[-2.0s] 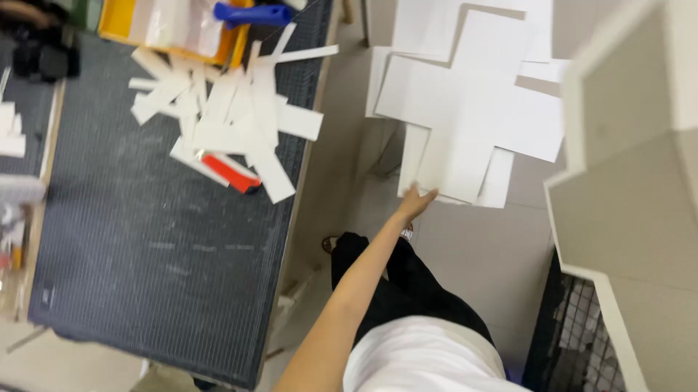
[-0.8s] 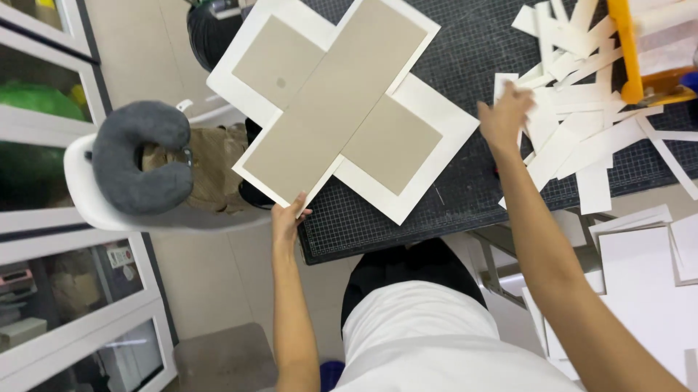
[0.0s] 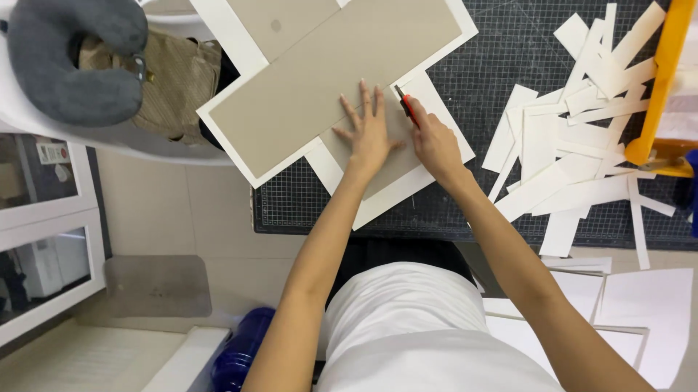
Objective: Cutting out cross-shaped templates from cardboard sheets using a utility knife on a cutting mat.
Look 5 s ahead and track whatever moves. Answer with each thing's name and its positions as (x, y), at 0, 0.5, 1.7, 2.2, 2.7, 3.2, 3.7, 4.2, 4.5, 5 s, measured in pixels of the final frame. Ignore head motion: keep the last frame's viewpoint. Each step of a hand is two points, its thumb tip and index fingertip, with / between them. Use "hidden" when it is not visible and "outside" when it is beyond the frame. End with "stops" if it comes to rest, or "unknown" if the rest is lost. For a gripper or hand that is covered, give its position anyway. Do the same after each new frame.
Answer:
cross-shaped grey cardboard template with white backing: (333, 71) (334, 74) (327, 85) (328, 88) (339, 91) (336, 89) (333, 93) (341, 104) (345, 99) (345, 81)
red utility knife: (409, 108) (403, 98) (417, 128) (468, 196) (436, 184) (357, 134) (356, 134) (423, 191) (463, 203) (463, 154)
left hand: (401, 148)/(377, 91) (405, 145)/(376, 87) (403, 145)/(375, 87) (409, 143)/(375, 89) (373, 152)/(371, 134) (343, 126)/(316, 94) (344, 127)/(316, 97) (343, 126)/(318, 98) (334, 123)/(311, 98) (239, 128)/(209, 117)
right hand: (416, 127)/(409, 98) (412, 113)/(400, 87) (425, 137)/(409, 117) (472, 209)/(457, 183) (426, 181)/(426, 148) (368, 151)/(353, 130) (366, 145)/(347, 129) (439, 203)/(413, 184) (457, 211)/(438, 185) (468, 165)/(453, 139)

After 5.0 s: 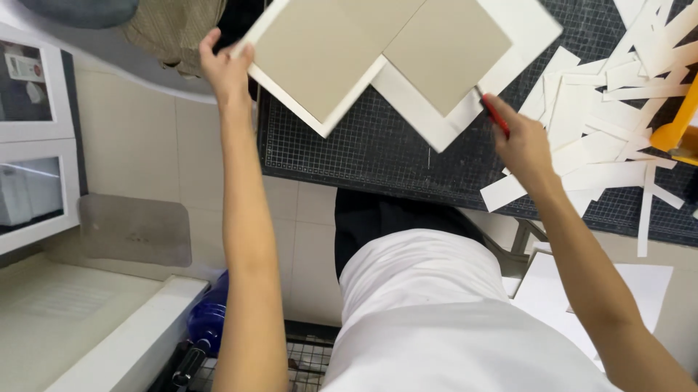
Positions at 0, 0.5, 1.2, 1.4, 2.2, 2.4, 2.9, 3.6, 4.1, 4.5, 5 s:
cross-shaped grey cardboard template with white backing: (376, 16) (364, 32) (361, 38) (361, 39) (364, 31) (362, 30) (356, 30) (326, 81) (328, 88) (334, 84) (328, 61)
red utility knife: (494, 113) (494, 36) (421, 76) (428, 106) (452, 89) (490, 86) (510, 68) (376, 131) (394, 143) (464, 174) (453, 177)
narrow white paper strip: hidden hidden hidden hidden hidden (496, 42) (589, 146) stops
wide white paper strip: hidden hidden hidden hidden hidden hidden hidden hidden hidden (389, 146) (427, 164)
left hand: (252, 52)/(218, 33) (362, 149)/(345, 124) (409, 132)/(406, 69) (416, 139)/(406, 68) (420, 142)/(404, 67) (418, 144)/(403, 70) (413, 114)/(401, 77) (370, 134)/(328, 89) (368, 139)/(327, 90) (373, 137)/(330, 90) (279, 128)/(238, 121)
right hand: (499, 125)/(489, 94) (485, 57)/(489, 23) (435, 107)/(422, 71) (440, 130)/(428, 98) (457, 107)/(453, 72) (489, 103)/(488, 72) (504, 89)/(509, 57) (400, 143)/(368, 125) (427, 151)/(391, 137) (491, 185)/(464, 168) (479, 193)/(450, 174)

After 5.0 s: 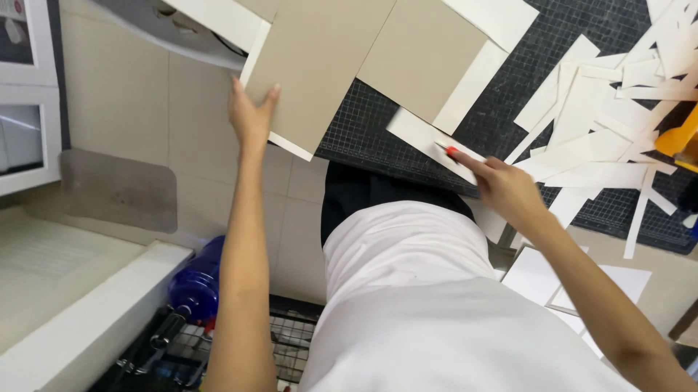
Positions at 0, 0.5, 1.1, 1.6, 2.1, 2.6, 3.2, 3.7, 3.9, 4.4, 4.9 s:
cross-shaped grey cardboard template with white backing: (338, 20) (370, 7) (409, 2) (410, 5) (411, 10) (421, 7) (454, 7) outside outside (418, 0) outside
red utility knife: (458, 156) (622, 118) outside outside (549, 115) (627, 95) (617, 112) (617, 112) (617, 112) (617, 112) (626, 52)
wide white paper strip: (431, 142) (584, 68) hidden hidden hidden hidden hidden hidden hidden hidden hidden
left hand: (279, 88)/(235, 76) (306, 121)/(298, 113) (505, 71)/outside (504, 75)/outside (502, 78)/outside (513, 17)/outside outside outside outside outside (514, 33)/outside
right hand: (482, 175)/(454, 152) (608, 138)/(623, 106) (561, 21)/outside (563, 27)/outside (549, 133)/(551, 100) (595, 117)/(627, 85) (553, 88)/(543, 85) (569, 49)/(579, 18) (589, 38)/outside (635, 20)/outside (582, 76)/(608, 63)

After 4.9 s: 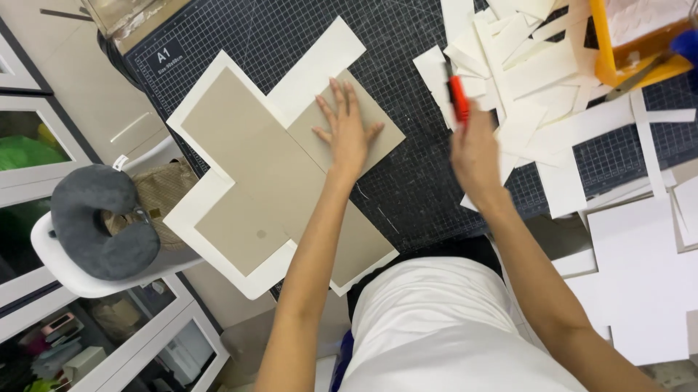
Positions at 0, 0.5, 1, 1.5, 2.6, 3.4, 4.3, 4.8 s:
cross-shaped grey cardboard template with white backing: (289, 183) (288, 178) (287, 180) (283, 189) (295, 176) (297, 171) (313, 168) (304, 145)
red utility knife: (458, 98) (369, 86) (402, 129) (486, 150) (330, 225) (311, 217) (414, 249) (405, 214)
left hand: (381, 126)/(348, 84) (384, 125)/(346, 80) (385, 122)/(346, 80) (438, 155)/(422, 118) (320, 220)/(303, 211) (322, 191)/(286, 183) (320, 186)/(287, 176) (218, 235)/(203, 247)
right hand: (449, 126)/(461, 101) (394, 112)/(374, 85) (425, 152)/(401, 124) (488, 156)/(486, 131) (348, 221)/(333, 208) (348, 211)/(316, 207) (440, 247)/(408, 233) (425, 212)/(400, 194)

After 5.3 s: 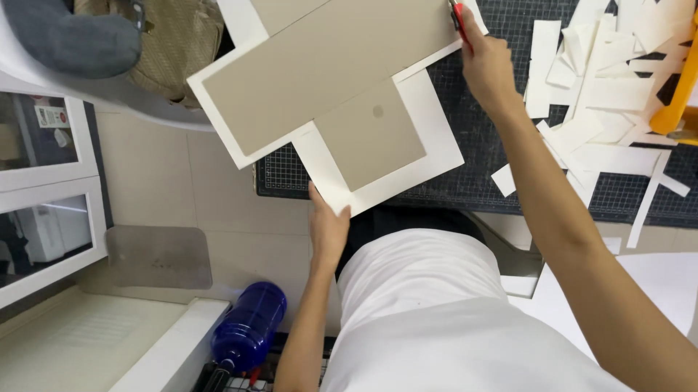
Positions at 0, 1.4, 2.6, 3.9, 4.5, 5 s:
cross-shaped grey cardboard template with white backing: (330, 63) (335, 68) (349, 51) (341, 43) (340, 43) (339, 53)
red utility knife: (460, 24) (452, 188) (488, 91) outside outside (494, 98)
L-shaped white paper offcut: hidden (439, 117) (439, 117) (439, 117) (439, 117) (478, 104)
left hand: (345, 206)/(306, 182) (416, 148)/(386, 82) (404, 133)/(390, 81) (458, 27)/outside (440, 31)/outside outside
right hand: (466, 44)/(463, 11) (465, 215)/(451, 181) (471, 116)/(491, 106) outside (508, 8)/outside (494, 115)/(494, 83)

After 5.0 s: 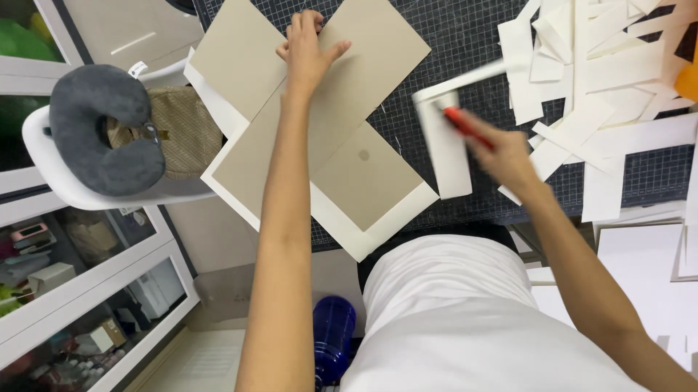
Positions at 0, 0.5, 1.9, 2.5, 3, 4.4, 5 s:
cross-shaped grey cardboard template with white backing: (311, 120) (309, 121) (304, 127) (305, 126) (308, 118) (326, 138) (320, 141)
red utility knife: (467, 126) (452, 106) (401, 106) (399, 107) (405, 83) (356, 95) (432, 71)
L-shaped white paper offcut: (447, 144) (494, 140) (494, 140) (494, 140) (494, 140) (494, 140) hidden
left hand: (347, 47)/(324, 25) (334, 43)/(316, 20) (325, 40)/(296, 11) (327, 39)/(290, 3) (318, 22)/outside (346, 91)/(326, 35) (399, 107)/(376, 73)
right hand: (472, 142)/(462, 112) (419, 130)/(423, 117) (374, 119)/(389, 107) (373, 117)/(388, 103) (376, 99)/(394, 85) (367, 123)/(356, 90) (429, 74)/(433, 40)

